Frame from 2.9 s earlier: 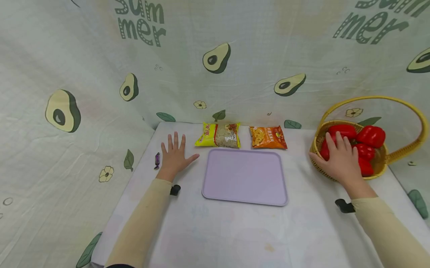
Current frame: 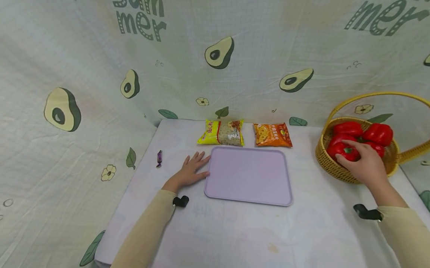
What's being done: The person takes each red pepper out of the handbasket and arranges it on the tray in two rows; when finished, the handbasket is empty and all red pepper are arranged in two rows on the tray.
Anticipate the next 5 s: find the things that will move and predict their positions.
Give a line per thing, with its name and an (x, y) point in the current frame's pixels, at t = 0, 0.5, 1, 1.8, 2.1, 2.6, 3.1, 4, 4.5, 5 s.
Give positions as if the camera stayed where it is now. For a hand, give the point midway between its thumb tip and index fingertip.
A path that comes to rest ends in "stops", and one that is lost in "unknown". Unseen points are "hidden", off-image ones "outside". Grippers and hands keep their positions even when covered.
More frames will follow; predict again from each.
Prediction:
red bell pepper: (343, 151) (344, 150) (344, 150) (331, 151) (322, 154) (305, 157) (291, 157) (269, 157) (256, 155) (247, 154)
right hand: (347, 149) (348, 147) (350, 147) (335, 147) (325, 151) (308, 155) (293, 155) (270, 154) (256, 153) (245, 152)

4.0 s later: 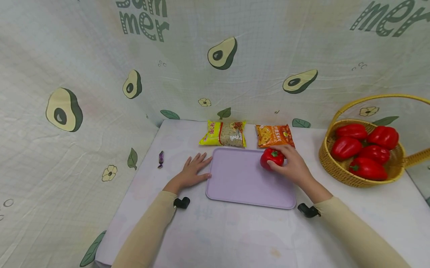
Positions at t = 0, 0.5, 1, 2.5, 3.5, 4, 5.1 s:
red bell pepper: (272, 159) (259, 157) (250, 156) (229, 153) (224, 151) stops
right hand: (273, 156) (258, 155) (248, 154) (226, 150) (220, 149) (220, 148) (234, 150)

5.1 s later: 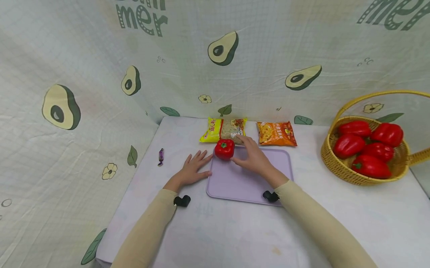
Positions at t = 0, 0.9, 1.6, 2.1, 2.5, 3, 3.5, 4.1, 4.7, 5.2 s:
right hand: (235, 148) (255, 153) (270, 156) (276, 156) (286, 157) (301, 157) (316, 158) (332, 157) (353, 157) (369, 160)

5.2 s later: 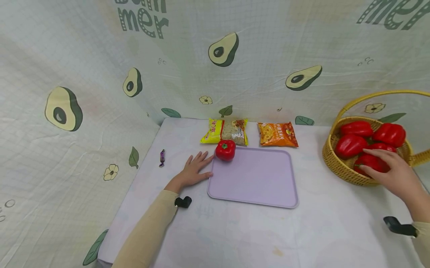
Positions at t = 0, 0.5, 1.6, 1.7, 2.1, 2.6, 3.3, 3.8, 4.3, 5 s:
red bell pepper: (372, 165) (369, 165) (366, 163) (366, 164) (367, 163) (367, 163) (367, 162) (366, 161) (365, 159) (361, 156)
right hand: (371, 160) (371, 163) (373, 160) (373, 160) (371, 160) (371, 161) (374, 158) (373, 156) (373, 152) (369, 151)

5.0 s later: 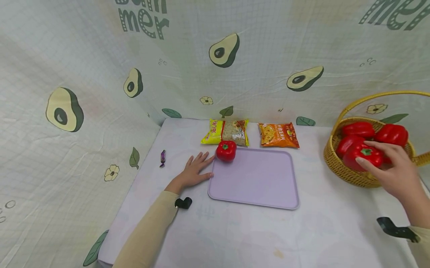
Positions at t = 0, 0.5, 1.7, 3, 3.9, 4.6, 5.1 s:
red bell pepper: (363, 158) (352, 158) (317, 163) (285, 159) (267, 155) (256, 153) (255, 152)
right hand: (371, 152) (356, 155) (321, 160) (287, 155) (267, 151) (255, 149) (254, 149)

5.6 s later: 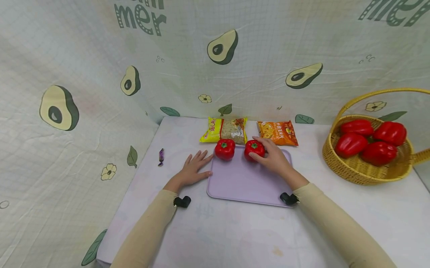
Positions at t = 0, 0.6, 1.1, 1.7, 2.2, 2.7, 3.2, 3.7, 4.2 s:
right hand: (253, 146) (256, 146) (261, 148) (268, 150) (275, 151) (289, 152) (307, 151) (326, 150) (341, 149)

